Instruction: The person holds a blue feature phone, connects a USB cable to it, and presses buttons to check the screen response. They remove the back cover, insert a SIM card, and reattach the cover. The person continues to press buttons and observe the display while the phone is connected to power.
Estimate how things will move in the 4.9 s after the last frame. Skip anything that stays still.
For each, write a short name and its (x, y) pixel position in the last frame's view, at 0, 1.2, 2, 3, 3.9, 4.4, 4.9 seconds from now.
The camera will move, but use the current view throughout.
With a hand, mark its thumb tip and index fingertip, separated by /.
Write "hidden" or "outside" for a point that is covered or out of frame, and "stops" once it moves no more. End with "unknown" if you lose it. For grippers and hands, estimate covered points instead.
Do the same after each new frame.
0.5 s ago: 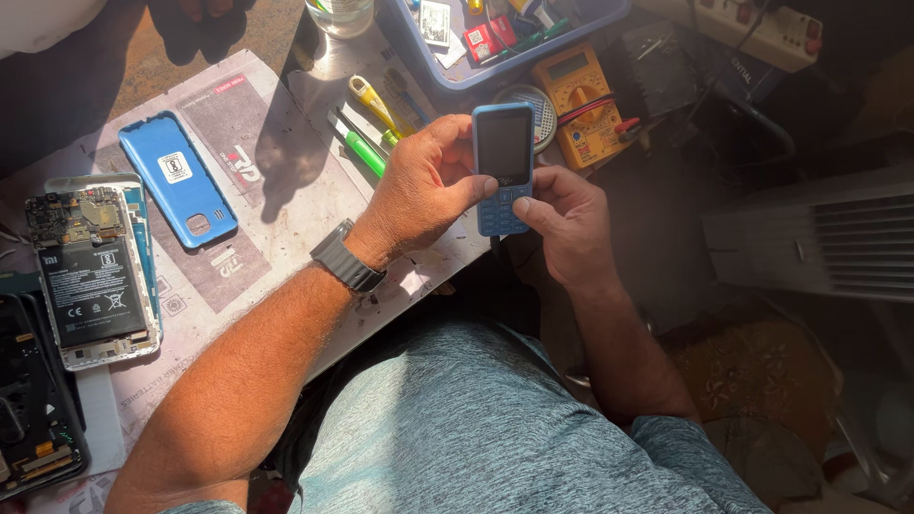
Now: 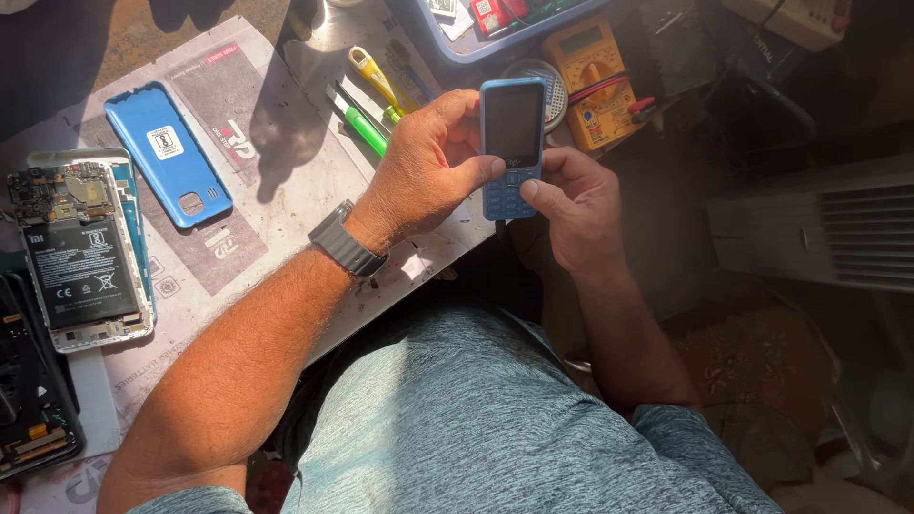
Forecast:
blue feature phone: (511, 150) (509, 146) (508, 150) (419, 125) (425, 130) (457, 158) (459, 165)
black USB cable: (500, 231) (500, 229) (499, 232) (479, 213) (470, 211) (482, 239) (479, 245)
left hand: (501, 169)/(504, 111) (498, 167)/(504, 106) (497, 168)/(500, 114) (327, 60)/(429, 71) (340, 67)/(439, 82) (367, 60)/(494, 93) (410, 62)/(487, 95)
right hand: (528, 186)/(524, 163) (527, 183)/(522, 160) (529, 188)/(521, 162) (452, 208)/(469, 197) (448, 218)/(468, 199) (488, 207)/(477, 185) (486, 214)/(475, 192)

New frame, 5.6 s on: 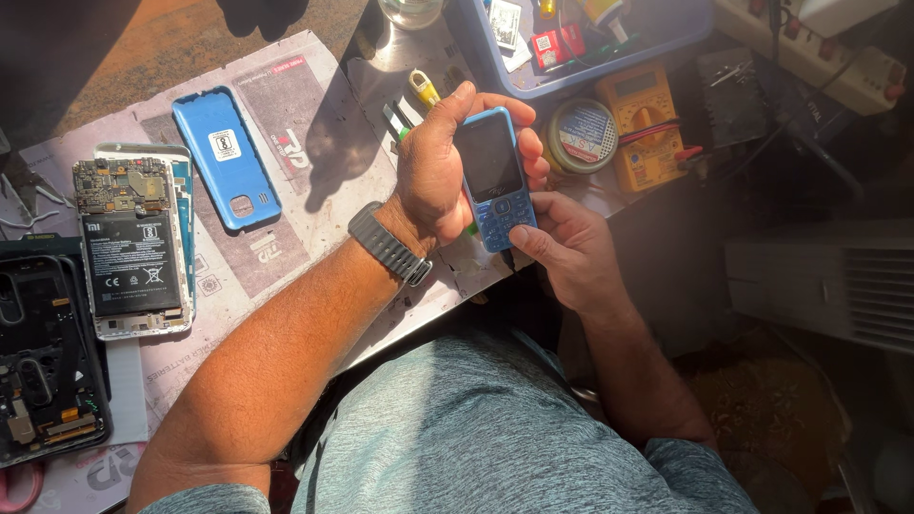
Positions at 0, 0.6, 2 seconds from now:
blue feature phone: (496, 180) (510, 194) (509, 193)
left hand: (462, 82)/(525, 115) (505, 120)/(551, 143) (508, 121)/(550, 141)

